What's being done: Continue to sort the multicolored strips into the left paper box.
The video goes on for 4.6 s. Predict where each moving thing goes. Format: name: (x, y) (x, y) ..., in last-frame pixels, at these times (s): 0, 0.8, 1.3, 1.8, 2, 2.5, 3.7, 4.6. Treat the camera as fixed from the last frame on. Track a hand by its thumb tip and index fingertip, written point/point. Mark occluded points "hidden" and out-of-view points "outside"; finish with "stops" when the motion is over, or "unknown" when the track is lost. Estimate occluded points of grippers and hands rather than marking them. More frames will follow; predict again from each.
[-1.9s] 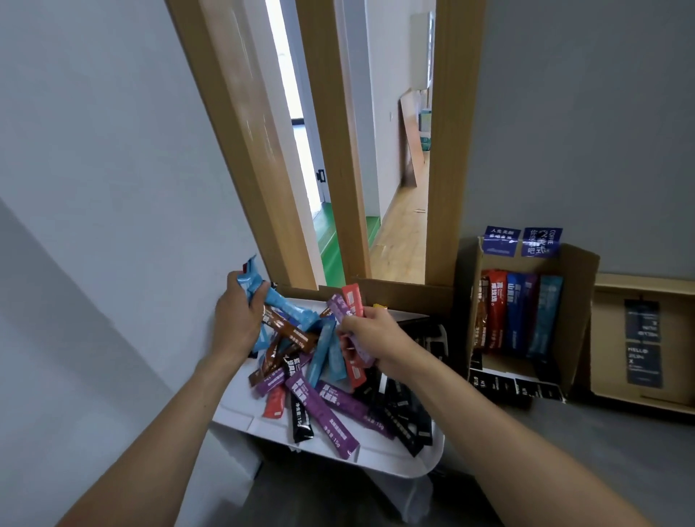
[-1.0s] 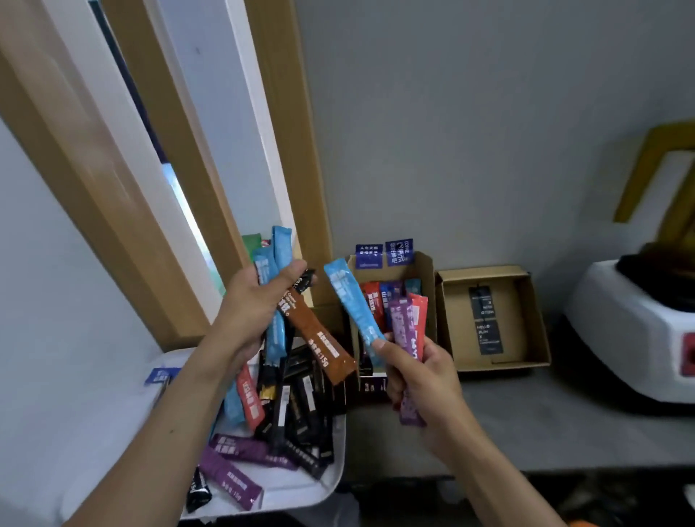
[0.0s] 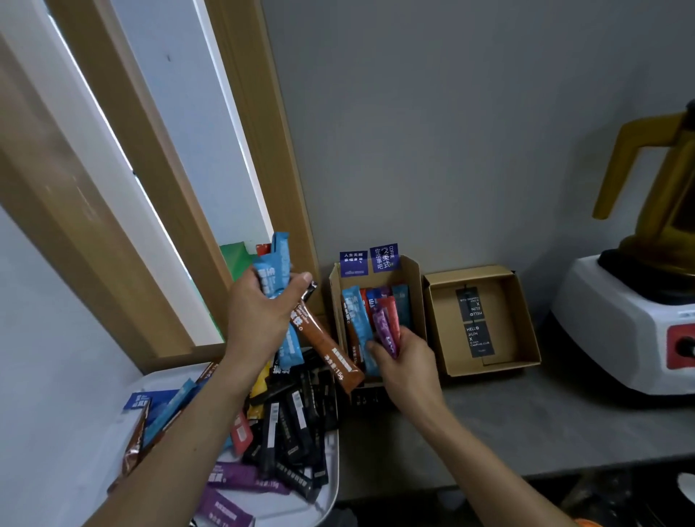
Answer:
purple stick packet: (384, 331) (378, 339) (373, 333) (366, 341) (363, 340) (365, 326) stops
coral red stick packet: (392, 321) (384, 322) (390, 326) (404, 329) (400, 331) (373, 320) (392, 313) (388, 301)
brown stick packet: (328, 350) (323, 372) (346, 371) (343, 374) (342, 373) (335, 367) (357, 346) (333, 357)
light blue stick packet: (275, 304) (286, 318) (316, 313) (311, 317) (310, 319) (292, 318) (319, 307) (290, 314)
light blue stick packet: (281, 255) (304, 262) (336, 260) (329, 258) (325, 259) (298, 257) (326, 247) (294, 251)
red stick packet: (263, 249) (285, 255) (321, 254) (310, 253) (308, 255) (280, 256) (310, 247) (276, 256)
left hand: (306, 272)/(295, 273) (328, 288)/(312, 276) (364, 298)/(340, 275) (355, 291)/(335, 275) (350, 291)/(332, 277) (326, 285)/(308, 279) (350, 274)/(330, 265) (321, 279)/(303, 272)
right hand: (369, 343)/(378, 327) (354, 341)/(360, 338) (377, 336)/(374, 322) (371, 350)/(371, 338) (372, 347)/(372, 334) (370, 342)/(380, 321) (371, 356)/(382, 328) (370, 344)/(378, 309)

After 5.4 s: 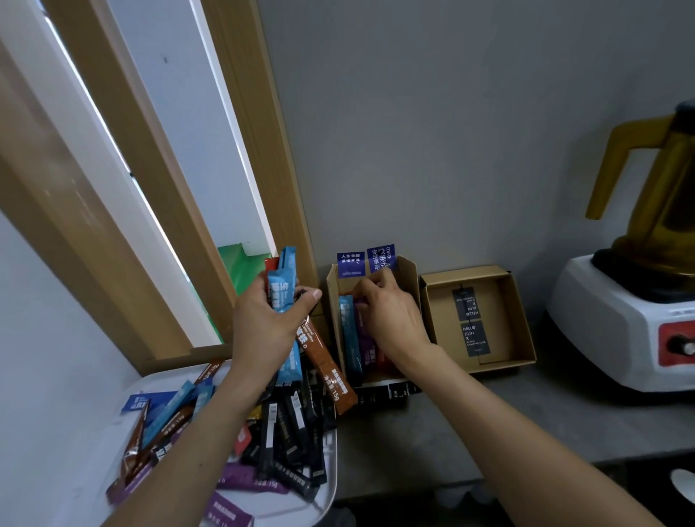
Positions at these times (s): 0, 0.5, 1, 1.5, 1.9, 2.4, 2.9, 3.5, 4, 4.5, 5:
purple stick packet: (365, 335) (373, 304) (378, 310) (376, 325) stops
brown stick packet: (326, 366) (328, 376) (356, 354) (355, 353) (336, 346) (342, 351) (360, 339) (394, 321) (405, 311) (399, 311) (399, 311)
black stick packet: hidden hidden hidden hidden hidden hidden (325, 288) (350, 333) (365, 359) (369, 343) (373, 321)
light blue stick packet: (285, 326) (290, 326) (311, 304) (318, 302) (293, 306) (300, 308) (296, 299) (354, 296) (380, 303) (361, 299) (326, 300)
light blue stick packet: (289, 261) (299, 263) (320, 240) (337, 244) (298, 242) (306, 246) (297, 235) (378, 243) (392, 258) (359, 234) (320, 238)
red stick packet: (271, 265) (280, 266) (302, 241) (322, 240) (281, 247) (287, 251) (279, 242) (363, 240) (355, 239) (346, 239) (308, 249)
left hand: (316, 288)/(297, 281) (325, 296)/(307, 281) (350, 273)/(333, 268) (359, 280)/(342, 270) (323, 271)/(307, 269) (330, 273)/(315, 274) (328, 259)/(312, 265) (384, 283)/(370, 280) (385, 292)/(382, 283) (389, 261)/(372, 270) (362, 271)/(343, 277)
right hand: (357, 305)/(357, 290) (410, 297)/(404, 287) (394, 345)/(397, 335) (373, 347)/(379, 337) (368, 340)/(379, 321) (366, 342)/(372, 319) (365, 359)/(370, 344) (393, 345)/(405, 329) (381, 379)/(380, 367) (381, 357)/(381, 331) (375, 349)/(371, 344)

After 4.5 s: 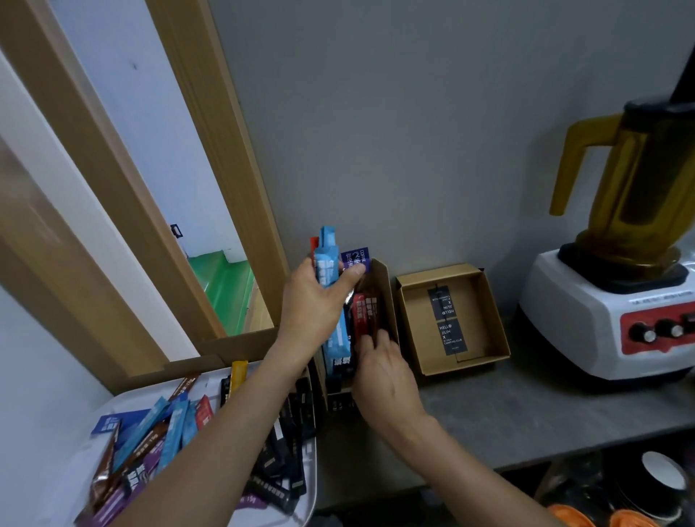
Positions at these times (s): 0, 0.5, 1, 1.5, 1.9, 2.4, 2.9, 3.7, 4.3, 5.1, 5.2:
black stick packet: (335, 352) (332, 329) (331, 349) (359, 321) (326, 336) (321, 345) (316, 349) stops
light blue stick packet: (332, 304) (297, 307) (294, 304) (272, 319) (280, 312) (283, 322) (303, 325) (334, 339) (342, 333) hidden hidden
light blue stick packet: (328, 239) (288, 245) (302, 246) (294, 263) (287, 247) (273, 261) (302, 264) (306, 272) (291, 314) (342, 323) (345, 326)
red stick packet: (315, 244) (275, 256) (288, 250) (278, 265) (270, 253) hidden hidden (293, 271) (279, 323) (290, 309) (290, 300)
left hand: (359, 265)/(343, 275) (331, 277)/(313, 283) (332, 285)/(310, 277) (319, 318)/(299, 304) (321, 291)/(301, 280) (293, 270)/(294, 300) (305, 268)/(319, 298) (324, 279)/(320, 293) (288, 300)/(301, 297) (313, 280)/(309, 271) (324, 280)/(321, 265)
right hand: (357, 361)/(357, 335) (349, 355)/(345, 350) (353, 360)/(345, 353) (384, 322)/(376, 314) (334, 321)/(337, 310) (330, 339)/(333, 330) (315, 359)/(321, 352) (342, 361)/(345, 347) (348, 343)/(355, 329) (356, 353)/(354, 339) (366, 356)/(355, 342)

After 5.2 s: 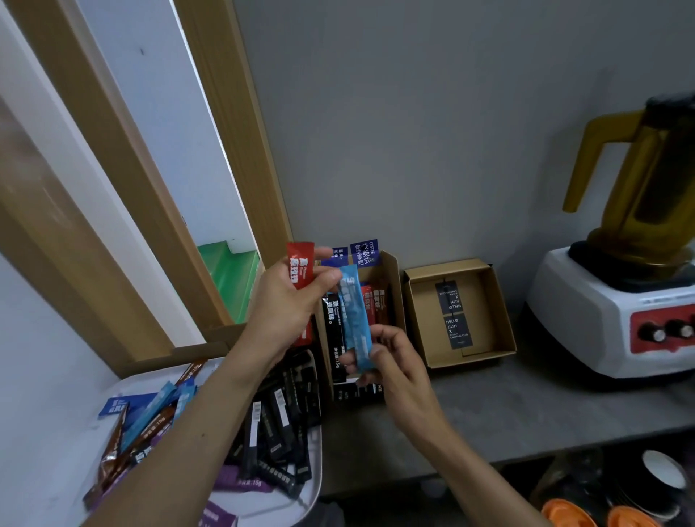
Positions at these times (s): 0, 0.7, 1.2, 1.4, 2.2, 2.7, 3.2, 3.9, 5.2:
red stick packet: (302, 288) (361, 256) (363, 258) (349, 236) (365, 321) (383, 316) (378, 312) stops
coral red stick packet: (217, 424) (217, 424) (217, 424) (217, 424) (217, 424) (217, 424) (217, 424) (217, 424) (191, 442)
black stick packet: hidden hidden hidden hidden hidden hidden hidden (156, 517) (153, 497)
bunch of purple and brown stick packets: hidden hidden hidden hidden hidden hidden hidden (183, 502) (108, 448)
left hand: (336, 269)/(333, 254) (355, 275)/(356, 276) (352, 291)/(348, 274) (369, 231)/(357, 246) (355, 269)/(352, 270) (379, 281)/(384, 284) (375, 274)/(378, 264) (173, 397)/(166, 393) (175, 461)/(123, 448)
right hand: (375, 346)/(364, 333) (364, 364)/(375, 333) (360, 364)/(354, 342) (356, 364)/(353, 339) (380, 351)/(377, 339) (357, 378)/(353, 360) (354, 352)/(357, 335) (256, 377)/(257, 369) (168, 416)/(193, 400)

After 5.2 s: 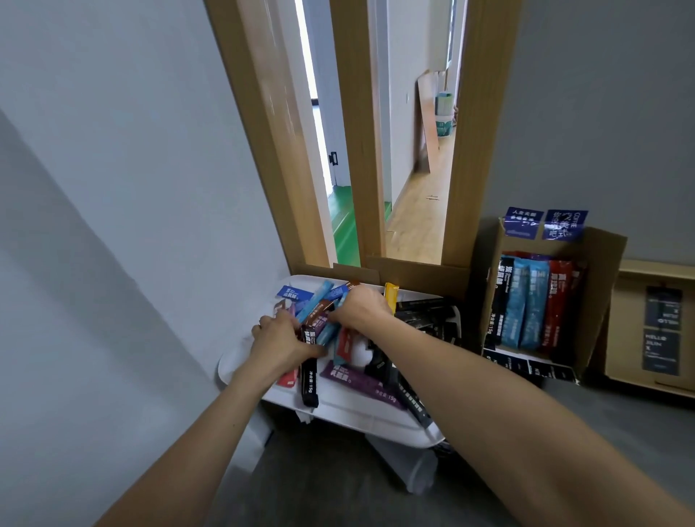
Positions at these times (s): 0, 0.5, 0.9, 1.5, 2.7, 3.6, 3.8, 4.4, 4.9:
light blue stick packet: hidden (352, 300) (375, 309) (477, 328) (512, 301) (541, 309) stops
coral red stick packet: (344, 342) (365, 322) (394, 327) (510, 328) (529, 297) (566, 311) (574, 308) (562, 307) (613, 278)
black stick packet: (309, 369) (298, 364) (292, 347) (409, 295) (489, 286) (508, 281) (509, 282) (502, 284) (479, 299)
purple stick packet: hidden (315, 323) (313, 297) (427, 230) (502, 211) (538, 219) (531, 212) (534, 216) (518, 243)
bunch of purple and brown stick packets: (287, 321) (295, 316) (291, 292) (393, 239) (469, 209) (504, 213) (499, 208) (501, 208) (491, 229)
left hand: (329, 352)/(294, 325) (307, 342)/(291, 327) (303, 310)/(292, 313) (436, 266)/(423, 268) (516, 219)/(504, 225) (545, 252)/(524, 234) (542, 246)/(531, 230) (546, 249)/(522, 220) (524, 282)/(508, 246)
right hand: (329, 315)/(349, 311) (344, 298)/(361, 302) (371, 293)/(368, 298) (456, 316)/(463, 318) (507, 303)/(526, 286) (541, 330)/(547, 315) (578, 310)/(537, 303) (533, 327)/(537, 321) (617, 287)/(605, 273)

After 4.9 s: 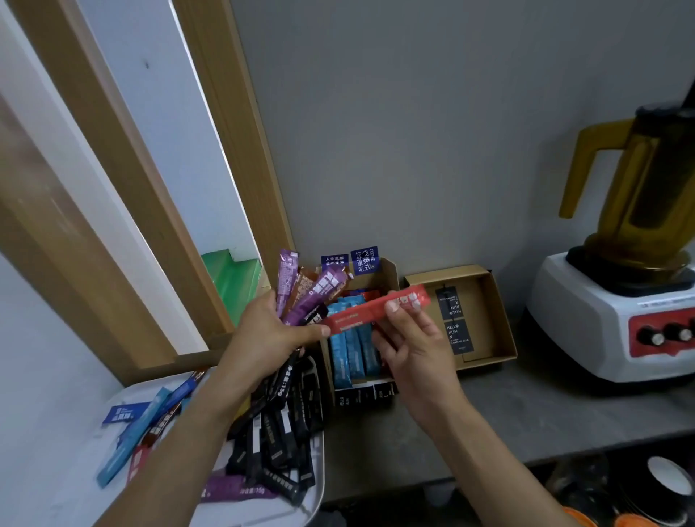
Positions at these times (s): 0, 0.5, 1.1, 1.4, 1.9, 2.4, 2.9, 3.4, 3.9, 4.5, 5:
coral red stick packet: (375, 310) (355, 351) (353, 341) (349, 338) (358, 352) (358, 352) (358, 352) (358, 352) (358, 352) (358, 352) hidden
black stick packet: (293, 359) (307, 342) (311, 319) (306, 326) (326, 324) (365, 328) (384, 318) (387, 314) hidden hidden hidden
purple stick packet: (317, 293) (332, 271) (304, 256) (296, 257) (315, 259) (353, 268) (374, 269) (372, 265) (344, 330) (366, 329) (361, 341)
bunch of purple and brown stick packets: (292, 288) (308, 267) (277, 262) (266, 269) (282, 270) (328, 253) (358, 262) (347, 259) (319, 304) (300, 320) (335, 294)
left hand: (331, 326)/(312, 299) (345, 302)/(320, 279) (327, 272)/(311, 272) (306, 265)/(306, 275) (322, 272)/(314, 263) (356, 286)/(335, 265) (381, 288)/(363, 272) (385, 282)/(368, 272) (345, 306)/(346, 307) (319, 323)/(322, 304) (373, 326)/(353, 300)
right hand: (390, 311)/(384, 300) (349, 342)/(352, 327) (355, 340)/(360, 323) (348, 347)/(360, 326) (331, 353)/(336, 349) (365, 370)/(380, 356) (357, 385)/(357, 363) (350, 370)/(353, 347) (377, 298)/(372, 301) (402, 294)/(392, 296) (387, 300)/(381, 305)

